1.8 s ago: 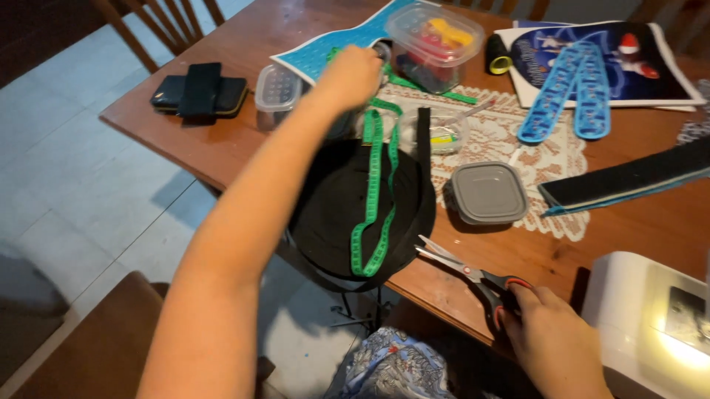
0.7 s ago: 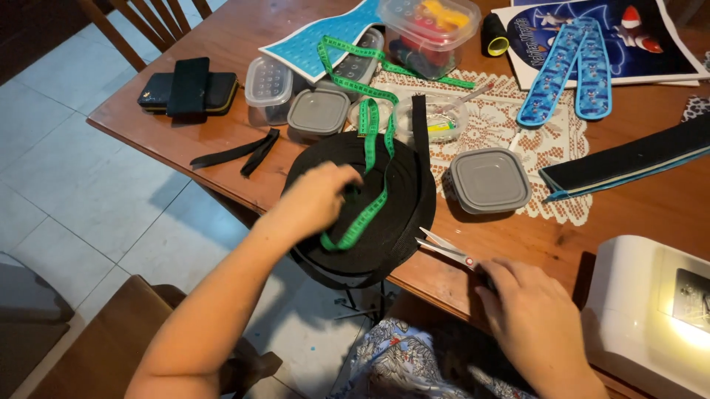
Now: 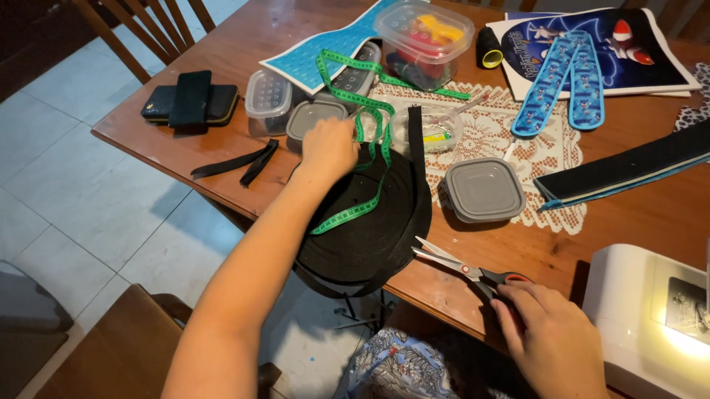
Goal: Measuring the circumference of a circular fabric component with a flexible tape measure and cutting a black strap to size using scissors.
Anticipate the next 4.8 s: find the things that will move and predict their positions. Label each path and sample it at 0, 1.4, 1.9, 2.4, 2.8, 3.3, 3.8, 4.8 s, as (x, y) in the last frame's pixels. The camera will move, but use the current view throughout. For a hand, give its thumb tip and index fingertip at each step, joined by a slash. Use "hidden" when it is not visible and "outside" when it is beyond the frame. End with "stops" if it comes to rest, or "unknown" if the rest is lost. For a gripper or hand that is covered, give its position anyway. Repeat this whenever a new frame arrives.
red and black scissors: (473, 274) (492, 293) stops
green tape measure: (377, 127) (455, 180) (432, 156) (402, 195) (352, 219) (357, 233) (358, 247) (322, 160)
roll of black webbing: (364, 216) (364, 216) (354, 215) (359, 215) (345, 214) stops
left hand: (354, 141)/(348, 139) (448, 367)/(432, 370) (426, 144)/(404, 134) (467, 297)/(441, 302) (363, 251)/(366, 246) (398, 274)/(413, 261) (415, 269)/(422, 268) (331, 263)/(350, 272)
right hand: (499, 303)/(501, 291) (554, 247)/(539, 244) (638, 105)/(625, 91) (589, 106)/(596, 99) (418, 259)/(413, 254) (413, 245)/(426, 243) (409, 217)/(427, 166) outside

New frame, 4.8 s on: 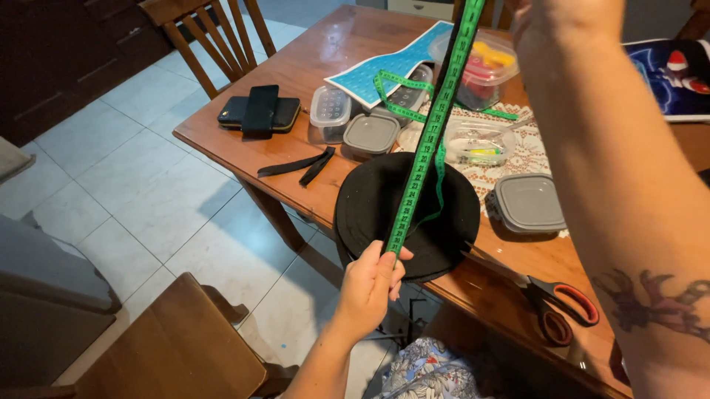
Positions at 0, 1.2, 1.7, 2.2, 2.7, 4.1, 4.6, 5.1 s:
red and black scissors: (532, 290) (532, 290) (532, 290) (532, 290) (532, 290) (532, 290) (520, 275) (531, 286)
green tape measure: (427, 144) (415, 204) (416, 202) (410, 198) (438, 172) (444, 151) stops
left hand: (391, 253)/(405, 265) (401, 225)/(419, 229) (399, 224)/(404, 226) (347, 199)/(346, 204) (262, 188)/(264, 190) (290, 206)/(293, 199) (392, 173)/(392, 172) (373, 160)/(373, 150)
right hand: outside (413, 187)/(418, 184) (417, 186)/(424, 181) (428, 176)/(423, 164) (460, 157)/(460, 152) (445, 124)/(447, 122) (535, 286)/(535, 280) (562, 328)/(567, 299)

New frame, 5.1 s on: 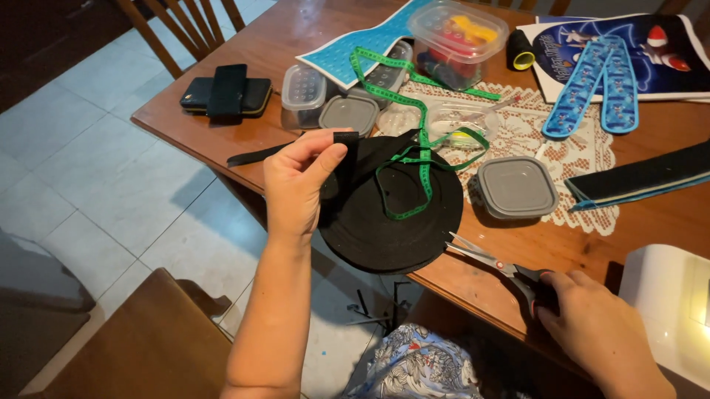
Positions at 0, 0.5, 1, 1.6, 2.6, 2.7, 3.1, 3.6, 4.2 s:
red and black scissors: (510, 272) (487, 198) (405, 240) (424, 196) (414, 251) (414, 250) (442, 185) (563, 160) (585, 200)
roll of black webbing: (390, 202) (386, 199) (382, 189) (376, 194) (380, 193) (381, 195) (388, 201) (383, 207) (375, 208)
long black strap pieces: hidden hidden hidden hidden hidden hidden (373, 164) (372, 35) (470, 227)
left hand: (345, 148)/(345, 136) (398, 208)/(400, 209) (407, 221)/(400, 216) (395, 215)/(401, 233) (389, 221)/(373, 245) (386, 220)/(369, 245) (354, 159)/(371, 178) outside (450, 233)/(450, 160)
right hand: (540, 310)/(545, 281) (470, 246)/(480, 217) (406, 225)/(411, 210) (401, 219)/(413, 203) (461, 287)/(395, 279) (447, 286)/(414, 291) (409, 233)/(418, 226) (499, 205)/(496, 195) (483, 227)/(500, 218)

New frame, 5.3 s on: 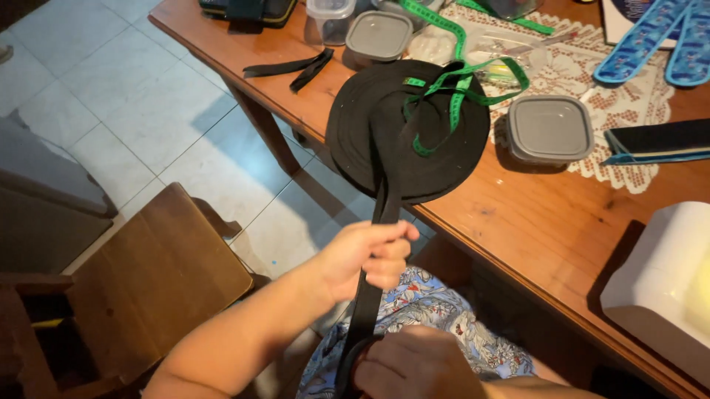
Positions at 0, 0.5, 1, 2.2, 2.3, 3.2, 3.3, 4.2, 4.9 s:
red and black scissors: (353, 360) hidden hidden (410, 201) (410, 197) (546, 205) (558, 206) (522, 178) (592, 194)
green tape measure: (457, 75) (457, 75) (457, 75) (457, 75) (457, 75) (457, 75) (457, 75) (457, 75) (440, 39)
long black strap pieces: (371, 283) (379, 282) (365, 271) (321, 274) (321, 272) (221, 56) (201, 8) (279, 45) (279, 45)
left hand: (403, 228)/(410, 238) (417, 177)/(427, 183) (404, 169)/(410, 194) (374, 187)/(382, 227) (379, 192)/(382, 231) outside outside (429, 150)/(407, 126) (420, 40)/(418, 43)

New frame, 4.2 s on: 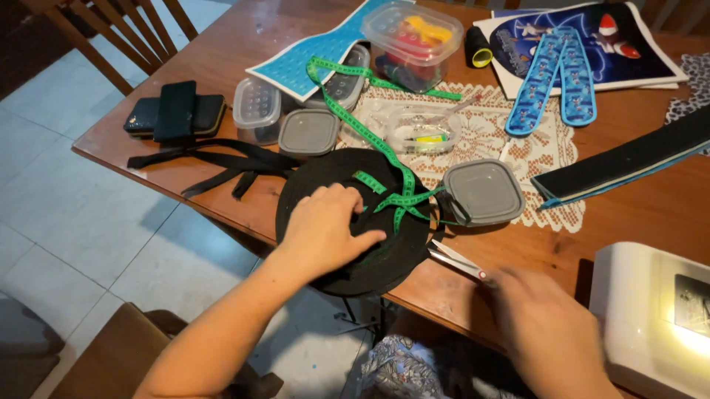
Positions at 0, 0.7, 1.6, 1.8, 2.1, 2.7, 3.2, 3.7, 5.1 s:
red and black scissors: (472, 269) (535, 290) stops
green tape measure: (394, 161) (365, 135) (423, 108) stops
roll of black webbing: (357, 222) (362, 213) (363, 215) (363, 215) (359, 215) (360, 211) (367, 216) (369, 228) (372, 243)
left hand: (382, 235)/(355, 216) (349, 133)/(347, 134) (357, 124)/(355, 123) (359, 122)/(357, 121) (361, 120)/(358, 118) (354, 142)/(351, 135) (357, 151)/(353, 149) (359, 153)/(350, 149) (331, 179)/(333, 177)
right hand: (504, 303)/(491, 274) (397, 228)/(384, 201) (431, 259)/(447, 235) (473, 260)/(472, 241) (423, 225)/(430, 206) (448, 215)/(449, 218) (452, 211)/(458, 197) (437, 195)/(437, 189) (381, 204)/(393, 176)

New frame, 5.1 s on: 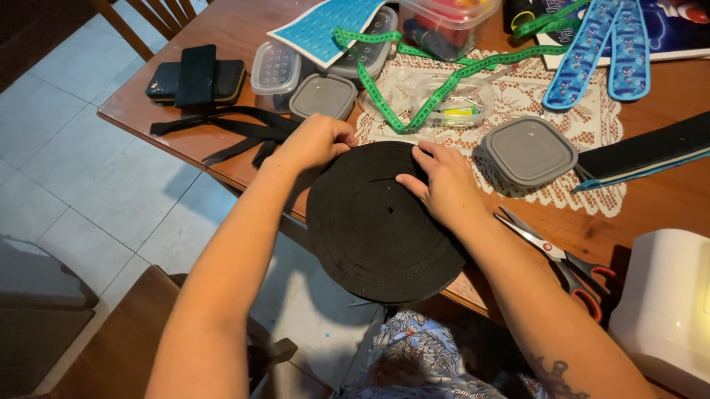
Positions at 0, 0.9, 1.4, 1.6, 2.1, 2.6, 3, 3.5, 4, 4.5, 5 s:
left hand: (350, 149)/(352, 148) (368, 192)/(356, 149) (371, 193)/(360, 153) stops
right hand: (400, 177)/(414, 149) (454, 119)/(456, 121) (483, 88)/(486, 90) (476, 93)/(482, 91) (477, 94)/(479, 95) (481, 90)/(482, 92) (484, 93)/(479, 84) (392, 120)/(383, 118) (364, 148)/(361, 146) (365, 150)/(361, 152) (368, 145)/(370, 136)

